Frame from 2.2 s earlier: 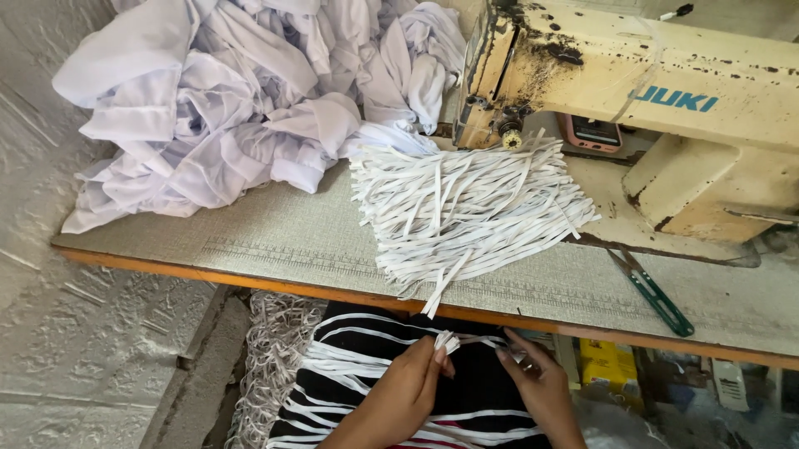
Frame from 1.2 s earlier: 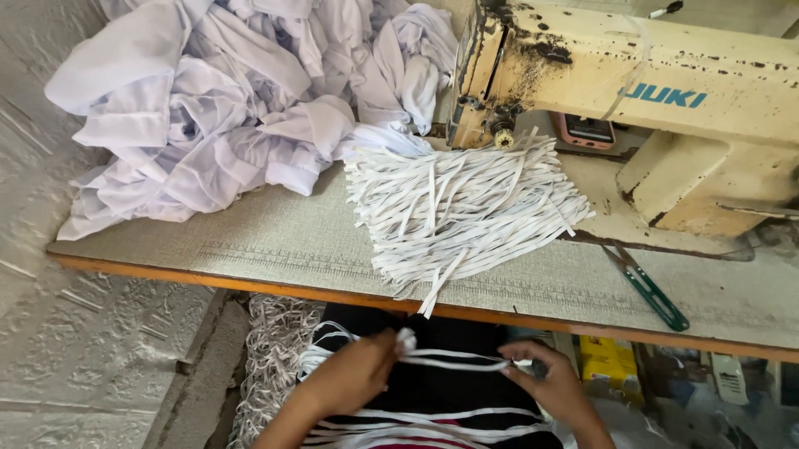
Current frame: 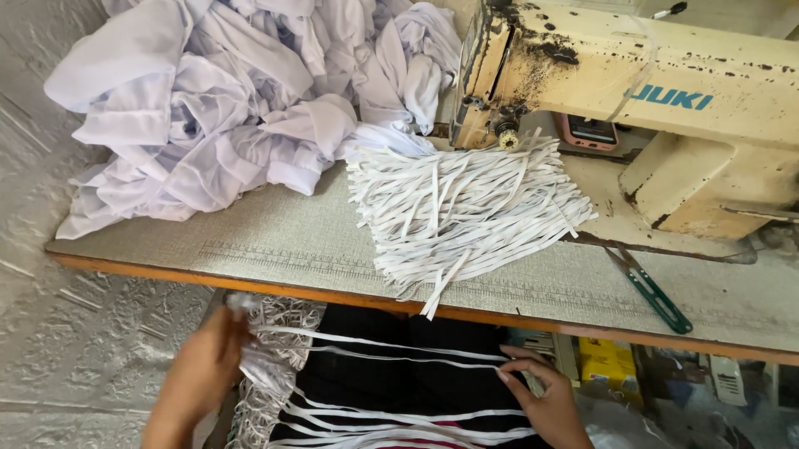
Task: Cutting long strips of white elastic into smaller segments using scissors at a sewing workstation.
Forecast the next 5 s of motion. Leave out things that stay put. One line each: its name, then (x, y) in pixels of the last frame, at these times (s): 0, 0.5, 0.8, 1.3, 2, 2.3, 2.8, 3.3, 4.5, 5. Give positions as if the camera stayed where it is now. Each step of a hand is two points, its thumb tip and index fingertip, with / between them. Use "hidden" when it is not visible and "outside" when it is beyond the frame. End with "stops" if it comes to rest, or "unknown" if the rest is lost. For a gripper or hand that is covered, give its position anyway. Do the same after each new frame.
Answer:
bundle of long white elastic strips: (260, 359) (174, 378) (207, 402) (345, 365) (263, 367) (205, 365) (173, 388) (338, 336) (283, 343) (281, 341)
left hand: (243, 321)/(250, 336) (9, 360)/(37, 348) (163, 335)/(170, 324) (424, 357)/(425, 360) (240, 316)/(260, 330) (139, 324)/(141, 307) (97, 329)/(113, 316) (329, 348)/(347, 342) (277, 319)/(294, 327) (269, 310)/(283, 322)
right hand: (502, 374)/(497, 372) (504, 376)/(499, 373) (502, 377)/(496, 372) (502, 375)/(496, 374) (502, 377)/(496, 373) (502, 377)/(496, 373) (502, 376)/(496, 372) (500, 377)/(494, 372) (487, 382)/(482, 374) (486, 363)/(481, 354)

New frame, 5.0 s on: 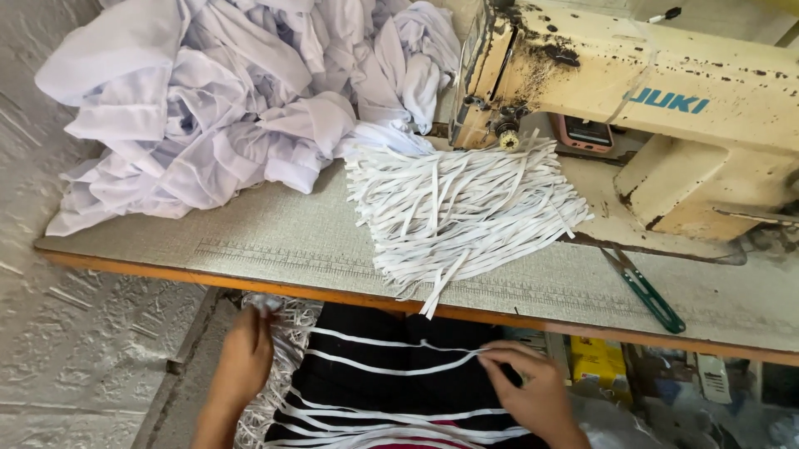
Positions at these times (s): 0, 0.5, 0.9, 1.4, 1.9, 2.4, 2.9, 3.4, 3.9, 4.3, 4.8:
bundle of long white elastic strips: (277, 343) (369, 374) (364, 379) (361, 377) (363, 385) (337, 375) (371, 385) (331, 373) (332, 368) (311, 365) (350, 354)
left hand: (264, 311)/(279, 323) (463, 369)/(460, 383) (450, 362)/(452, 383) (448, 362)/(451, 382) (465, 387)/(457, 407) (419, 356)/(427, 368) (482, 386)/(473, 404) (414, 343)/(411, 362) (408, 330)/(415, 333) (310, 320)/(318, 335) (348, 349)/(346, 362)
right hand: (483, 364)/(478, 355) (471, 411)/(466, 409) (464, 396)/(465, 389) (463, 393)/(469, 392) (474, 396)/(473, 374) (501, 432)/(494, 411) (550, 400)/(542, 403) (507, 371)/(491, 359) (507, 361)/(499, 347) (422, 367)/(409, 352) (464, 369)/(453, 356)

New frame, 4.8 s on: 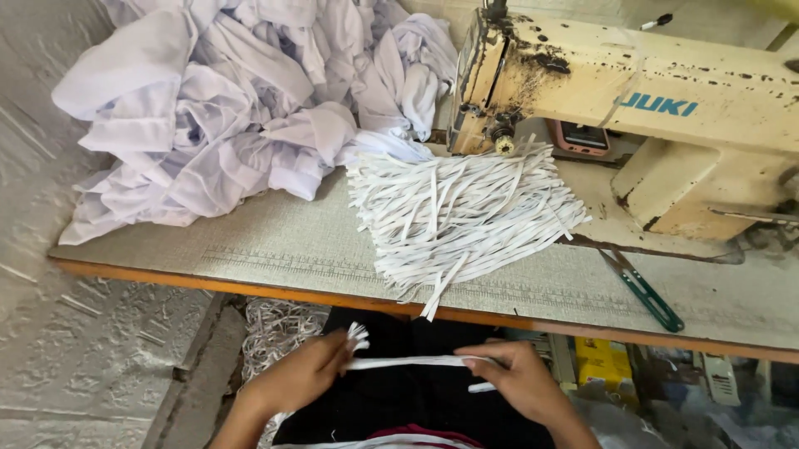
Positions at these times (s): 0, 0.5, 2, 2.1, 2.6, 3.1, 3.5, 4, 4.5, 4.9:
bundle of long white elastic strips: (355, 349) (374, 334) (362, 355) (360, 355) (368, 358) (368, 362) (372, 366) stops
left hand: (352, 344)/(351, 357) (368, 333)/(363, 346) (445, 334)/(444, 355) (444, 334)/(443, 355) (460, 343)/(452, 360) (465, 349)/(463, 371) (460, 344)/(458, 365) (465, 341)/(467, 359) (462, 342)/(468, 359) (460, 346)/(459, 370)
right hand: (465, 363)/(455, 351) (541, 374)/(535, 366) (473, 360)/(473, 353) (473, 358)/(472, 351) (470, 367)/(469, 347) (473, 349)/(481, 332) (504, 368)/(500, 355) (502, 365)/(498, 349) (488, 393)/(480, 383) (468, 366)/(470, 356)

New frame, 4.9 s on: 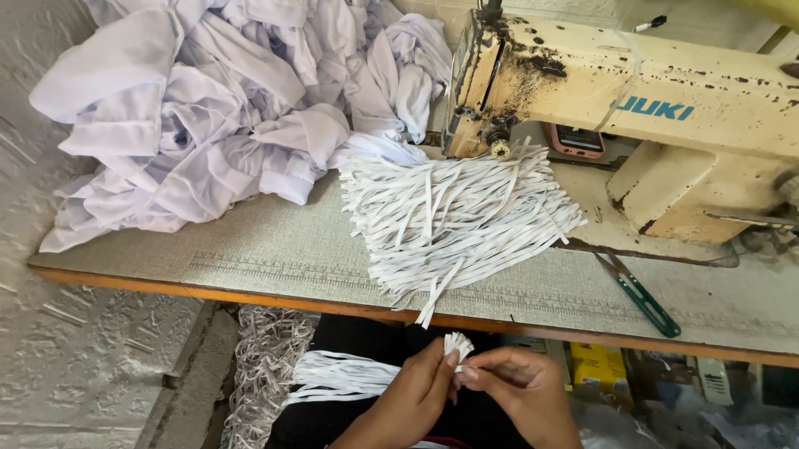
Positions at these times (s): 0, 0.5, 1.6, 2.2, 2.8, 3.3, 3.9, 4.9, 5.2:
bundle of long white elastic strips: (368, 377) (367, 377) (366, 375) (363, 376) (365, 381) (250, 361) (331, 408) (342, 410) (343, 414)
left hand: (458, 355)/(456, 379) (459, 362)/(460, 385) (459, 357)/(455, 380) (446, 350)/(448, 370) (454, 367)/(462, 374) (222, 346)/(248, 320) (398, 368)/(417, 367) (438, 399)/(430, 406) (450, 410)/(446, 405)
right hand: (466, 374)/(467, 364) (465, 359)/(464, 351) (476, 353)/(471, 351) (492, 386)/(489, 381) (489, 385)/(482, 373) (516, 385)/(510, 376) (437, 429)/(420, 420) (438, 388)/(427, 353) (439, 389)/(430, 371)

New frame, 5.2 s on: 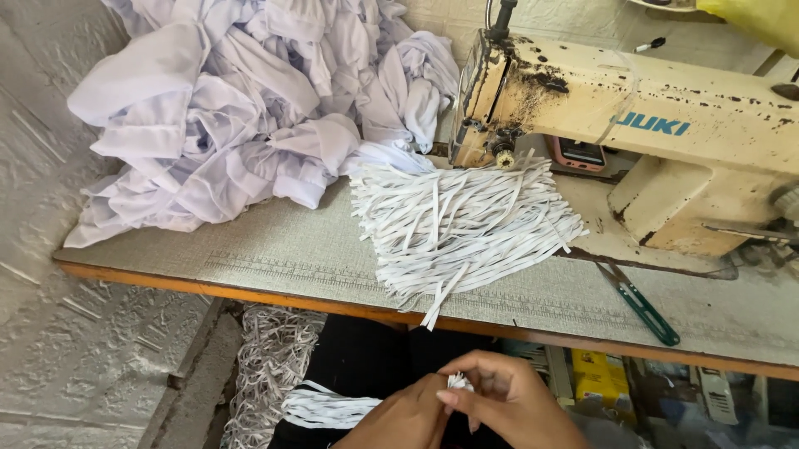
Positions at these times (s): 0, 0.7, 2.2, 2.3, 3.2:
bundle of long white elastic strips: (350, 410) (338, 402) (339, 415) (342, 416) (344, 374)
left hand: (453, 409)/(450, 406) (443, 404)/(441, 401) (462, 403)/(467, 416) (480, 412)/(481, 424) (351, 355)/(353, 379)
right hand: (443, 388)/(435, 372) (451, 377)/(449, 379) unknown

